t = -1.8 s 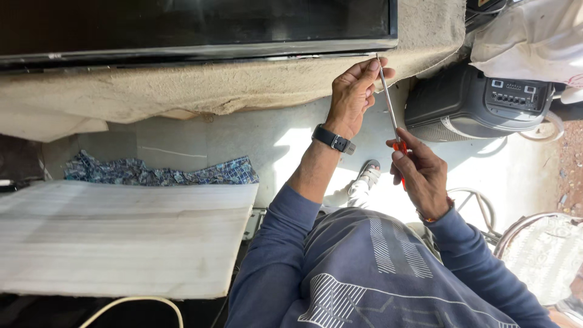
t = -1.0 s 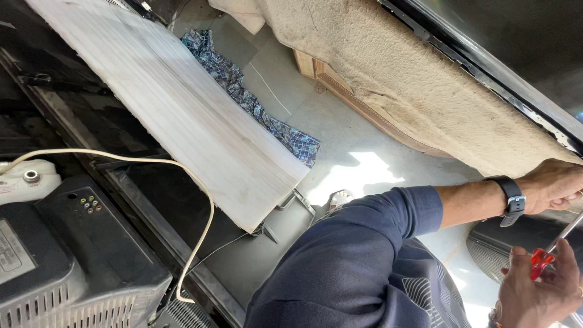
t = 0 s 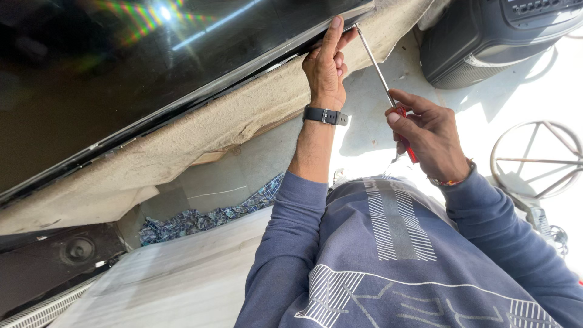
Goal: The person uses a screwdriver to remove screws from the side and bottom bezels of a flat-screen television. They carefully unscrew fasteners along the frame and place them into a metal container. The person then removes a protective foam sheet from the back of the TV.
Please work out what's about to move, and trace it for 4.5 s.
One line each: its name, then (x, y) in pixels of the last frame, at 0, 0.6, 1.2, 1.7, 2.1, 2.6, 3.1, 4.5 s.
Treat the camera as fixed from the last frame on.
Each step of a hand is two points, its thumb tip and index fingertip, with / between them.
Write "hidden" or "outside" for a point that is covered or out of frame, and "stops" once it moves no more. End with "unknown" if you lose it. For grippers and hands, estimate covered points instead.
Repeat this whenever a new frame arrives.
red-handled screwdriver: (392, 100) (383, 109) (377, 107) (377, 120) (373, 145) (337, 159) (331, 184) (316, 169)
left hand: (338, 28)/(344, 34) (361, 37)/(361, 49) (363, 48)/(365, 53) (349, 39)/(356, 39) (327, 90)/(333, 85) (284, 142)/(294, 137) (284, 181)/(288, 168) (360, 146)/(370, 142)
right hand: (392, 116)/(391, 94) (387, 117)/(379, 109) (394, 109)/(378, 115) (383, 130)/(380, 128) (377, 153)/(376, 153) (332, 151)/(329, 157) (316, 177)/(317, 179) (305, 160)/(308, 160)

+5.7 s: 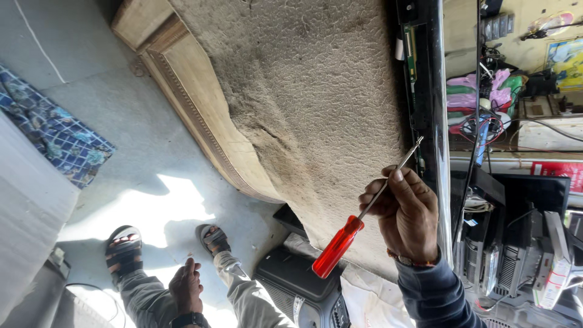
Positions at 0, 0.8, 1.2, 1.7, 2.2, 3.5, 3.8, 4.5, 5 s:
red-handled screwdriver: (364, 212) (370, 192) (382, 183) (398, 192) (417, 194) (400, 171) (400, 168) (408, 171) (389, 178)
left hand: (191, 258)/(198, 265) (152, 296)/(160, 300) (188, 284)/(210, 291) (375, 238)/(368, 257) (434, 265)/(394, 234) (439, 226)/(377, 197) (419, 198)/(375, 218) (450, 231)/(403, 183) (396, 233)/(378, 216)
right hand: (403, 174)/(387, 171) (407, 159)/(394, 157) (424, 151)/(413, 148) (415, 145)/(408, 138) (422, 164)/(408, 163) (410, 147)/(401, 132) (413, 145)/(407, 130) (413, 145)/(405, 132) (407, 146)/(401, 134)

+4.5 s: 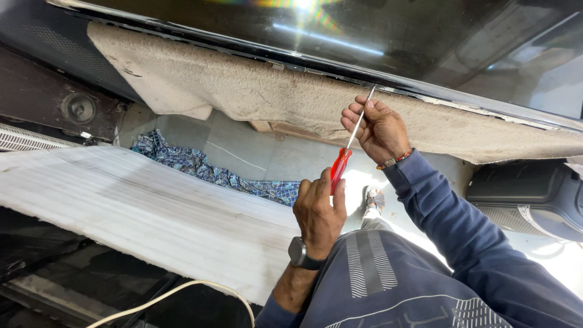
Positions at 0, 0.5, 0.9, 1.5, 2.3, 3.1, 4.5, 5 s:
red-handled screwdriver: (350, 144) (355, 147) (356, 149) (354, 149) (354, 168) (274, 164) outside outside
left hand: (343, 183)/(329, 168) (357, 183)/(346, 179) (354, 179)/(352, 180) (355, 174)/(352, 179) (352, 214)/(347, 214) (266, 217)/(268, 211) outside outside
right hand: (372, 102)/(359, 101) (374, 102)/(362, 101) (375, 100)/(364, 98) (374, 99)/(365, 97) (350, 171)/(340, 183) (290, 181)/(279, 171) outside outside

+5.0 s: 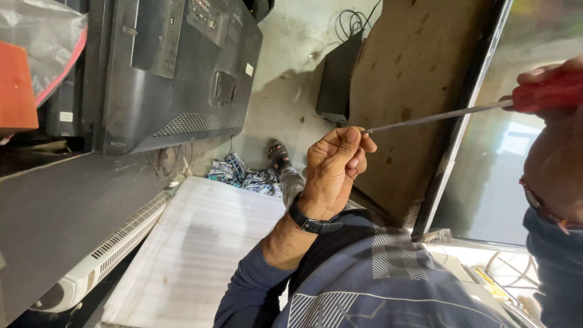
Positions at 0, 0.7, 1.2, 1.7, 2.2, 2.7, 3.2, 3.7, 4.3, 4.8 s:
red-handled screwdriver: (501, 104) (441, 101) (449, 71) (374, 110) outside outside outside outside outside outside
left hand: (351, 132)/(364, 137) (332, 128)/(345, 128) (373, 151)/(392, 146) (404, 176)/(417, 174) (438, 145)/(444, 155) (474, 112)/(477, 123) (470, 95)/(457, 119) (467, 30)/(468, 57) outside outside
right hand: outside/(555, 89) (452, 110)/(498, 74) (409, 104)/(420, 98) (376, 142)/(378, 133) outside outside outside outside outside outside

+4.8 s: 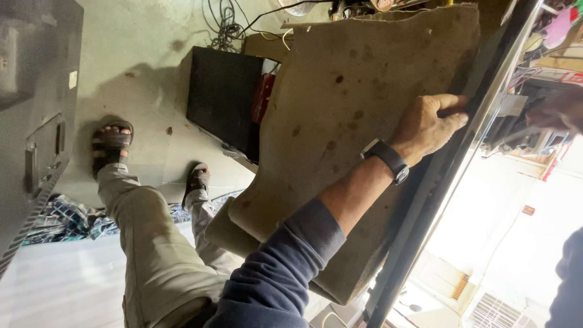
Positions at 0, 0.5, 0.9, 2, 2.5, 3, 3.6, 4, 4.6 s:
red-handled screwdriver: (528, 132) (534, 32) (503, 66) hidden hidden hidden (480, 238) (486, 282) (474, 324)
left hand: (466, 118)/(466, 104) (469, 113)/(472, 106) (470, 113)/(470, 104) (467, 100)/(459, 100) unknown
right hand: (559, 97)/(548, 105) (499, 60)/(500, 60) (481, 85)/(478, 75) (447, 143)/(445, 140) (440, 167)/(439, 164) (448, 180)/(448, 179) (496, 240)/(489, 241) (485, 285)/(487, 284) (463, 314)/(469, 313)

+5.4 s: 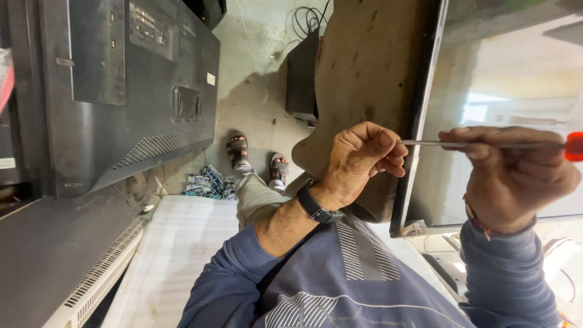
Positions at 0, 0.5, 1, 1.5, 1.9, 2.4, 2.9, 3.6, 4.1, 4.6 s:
red-handled screwdriver: (528, 146) (504, 92) (489, 57) (435, 90) (371, 115) (376, 110) (357, 101) (344, 91) (380, 58) (493, 312)
left hand: (383, 135)/(396, 139) (419, 132)/(430, 129) (425, 127)/(439, 128) (428, 128)/(443, 129) (413, 134)/(416, 114) (416, 128)/(418, 119) (420, 120)/(420, 107) (434, 117)/(437, 103) (371, 152)/(365, 128) (337, 109)/(337, 119)
right hand: (479, 136)/(491, 130) (506, 66)/(500, 88) (459, 84)/(458, 93) (426, 116)/(432, 118) (371, 125)/(373, 107) (376, 121)/(381, 114) (367, 111)/(360, 94) (338, 108)/(338, 94) (385, 84)/(396, 78) (519, 309)/(524, 305)

